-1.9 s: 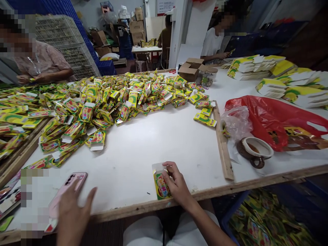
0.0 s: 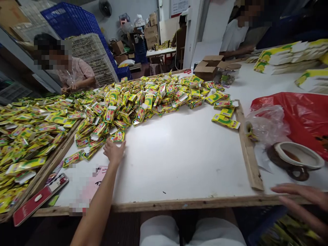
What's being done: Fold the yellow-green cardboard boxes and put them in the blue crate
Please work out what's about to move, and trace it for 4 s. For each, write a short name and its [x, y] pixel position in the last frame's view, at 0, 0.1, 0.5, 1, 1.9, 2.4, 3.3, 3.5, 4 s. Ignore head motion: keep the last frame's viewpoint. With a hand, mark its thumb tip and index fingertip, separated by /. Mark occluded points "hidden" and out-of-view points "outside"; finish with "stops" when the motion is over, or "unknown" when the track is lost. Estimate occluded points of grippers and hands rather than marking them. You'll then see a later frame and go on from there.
yellow-green cardboard box: [118, 137] [119, 135] [174, 177] [179, 187] [177, 187] hidden hidden hidden hidden
yellow-green cardboard box: hidden hidden [116, 142] [116, 142] [116, 142] [115, 141] [183, 177] [188, 184] [187, 187]
left hand: [124, 141]/[110, 138] [124, 140]/[113, 137] [163, 179]/[169, 164] [173, 179]/[175, 175] [174, 176]/[176, 174] [117, 147]/[117, 139] [173, 169]/[172, 169] [176, 176]/[171, 166] [177, 177]/[177, 171]

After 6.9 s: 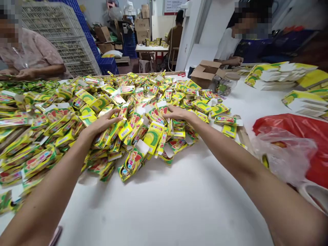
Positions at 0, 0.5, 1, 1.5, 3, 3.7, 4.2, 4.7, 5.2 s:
yellow-green cardboard box: [131, 164] [131, 164] [150, 242] [169, 239] hidden hidden hidden hidden hidden
yellow-green cardboard box: hidden [152, 203] [152, 203] [152, 203] [155, 227] outside outside hidden hidden
yellow-green cardboard box: hidden [193, 235] [193, 235] [193, 235] [193, 235] [193, 235] [193, 235] [187, 221] outside
heap of yellow-green cardboard boxes: [143, 126] [168, 187] [185, 215] stops
left hand: [122, 118]/[120, 111] [138, 187]/[133, 159] outside outside outside/[145, 240] outside outside [180, 231]/[178, 212] outside
right hand: [161, 117]/[163, 109] [190, 163]/[185, 151] outside outside outside outside outside outside outside

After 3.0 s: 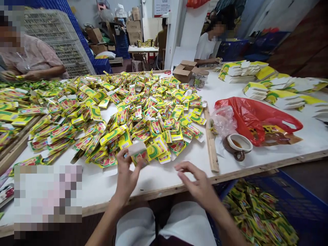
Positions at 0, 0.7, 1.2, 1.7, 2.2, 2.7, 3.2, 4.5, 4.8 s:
yellow-green cardboard box: [139, 154] [154, 179] [154, 180] hidden hidden hidden hidden hidden hidden
yellow-green cardboard box: [156, 148] [156, 148] [156, 148] [154, 145] [158, 177] [155, 180] [154, 181] hidden hidden
yellow-green cardboard box: hidden [130, 155] [130, 155] [130, 155] [130, 155] [130, 155] [130, 155] [151, 179] [151, 181]
left hand: [143, 160]/[131, 148] [152, 169]/[153, 167] [151, 170]/[153, 169] [153, 156]/[152, 147] [154, 176]/[154, 165] [151, 171]/[153, 170] [152, 172]/[154, 170] [148, 172]/[148, 166] [147, 172]/[150, 170]
right hand: [180, 173]/[176, 171] [157, 168]/[154, 164] [153, 168]/[151, 169] [205, 178]/[203, 178] [163, 170]/[160, 166] [155, 169]/[153, 170] [154, 170]/[151, 169] [156, 166]/[151, 165] [152, 171]/[149, 170]

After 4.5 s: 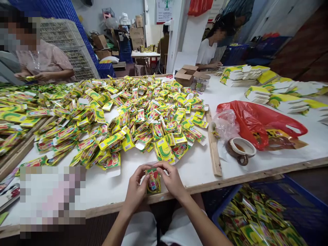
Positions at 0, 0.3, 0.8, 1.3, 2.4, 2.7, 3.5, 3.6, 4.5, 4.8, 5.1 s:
yellow-green cardboard box: [153, 181] [153, 183] [152, 184] [191, 182] hidden hidden hidden hidden hidden hidden hidden
yellow-green cardboard box: [163, 150] [163, 150] [163, 150] [163, 150] [157, 181] [157, 181] [157, 182] [173, 180] hidden hidden hidden
yellow-green cardboard box: hidden hidden hidden hidden [161, 150] [161, 150] [161, 150] [161, 150] [155, 181] stops
left hand: [150, 174]/[150, 168] [150, 174]/[152, 172] [149, 175]/[151, 171] [161, 171]/[163, 163] [152, 174]/[154, 172] [153, 174]/[153, 168] [153, 173]/[155, 170] [153, 170]/[155, 166] [151, 185]/[151, 169] [151, 174]/[152, 168] [152, 174]/[154, 171]
right hand: [158, 168]/[154, 167] [155, 173]/[152, 172] [155, 172]/[152, 171] [192, 171]/[188, 167] [159, 171]/[156, 171] [159, 169]/[156, 165] [159, 171]/[156, 171] [177, 170]/[173, 172] [161, 173]/[158, 166] [158, 167]/[156, 166] [156, 171]/[154, 171]

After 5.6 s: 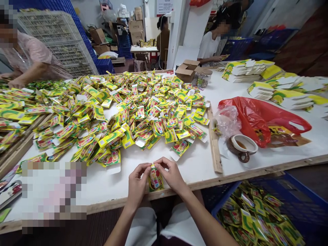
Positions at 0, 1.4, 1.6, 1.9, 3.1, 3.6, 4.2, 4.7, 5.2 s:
yellow-green cardboard box: [155, 178] [164, 178] [238, 207] hidden hidden hidden hidden hidden hidden
yellow-green cardboard box: [112, 157] [112, 157] [112, 159] [119, 178] [155, 180] [155, 178] hidden hidden hidden
yellow-green cardboard box: [180, 147] [180, 147] [180, 147] [180, 147] [180, 147] [180, 147] [181, 147] [160, 178] [159, 177]
left hand: [151, 168]/[152, 166] [146, 173]/[146, 165] [114, 167]/[102, 162] [112, 175]/[117, 169] [151, 170]/[153, 170] [153, 170]/[154, 168] [179, 162]/[178, 154] [157, 167]/[154, 159] [154, 167]/[157, 165]
right hand: [156, 164]/[153, 166] [167, 167]/[165, 169] [223, 183]/[222, 182] [183, 177]/[179, 179] [158, 168]/[155, 169] [158, 168]/[155, 168] [207, 180]/[203, 182] [165, 170]/[167, 165] [165, 167]/[163, 161]

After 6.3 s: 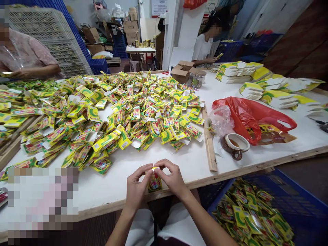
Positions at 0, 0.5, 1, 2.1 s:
left hand: [152, 171]/[154, 167] [152, 173]/[153, 169] [151, 170]/[151, 170] [112, 168]/[98, 168]
right hand: [156, 169]/[154, 167] [157, 169]/[154, 169] [156, 169]/[153, 169] [160, 194]/[156, 193]

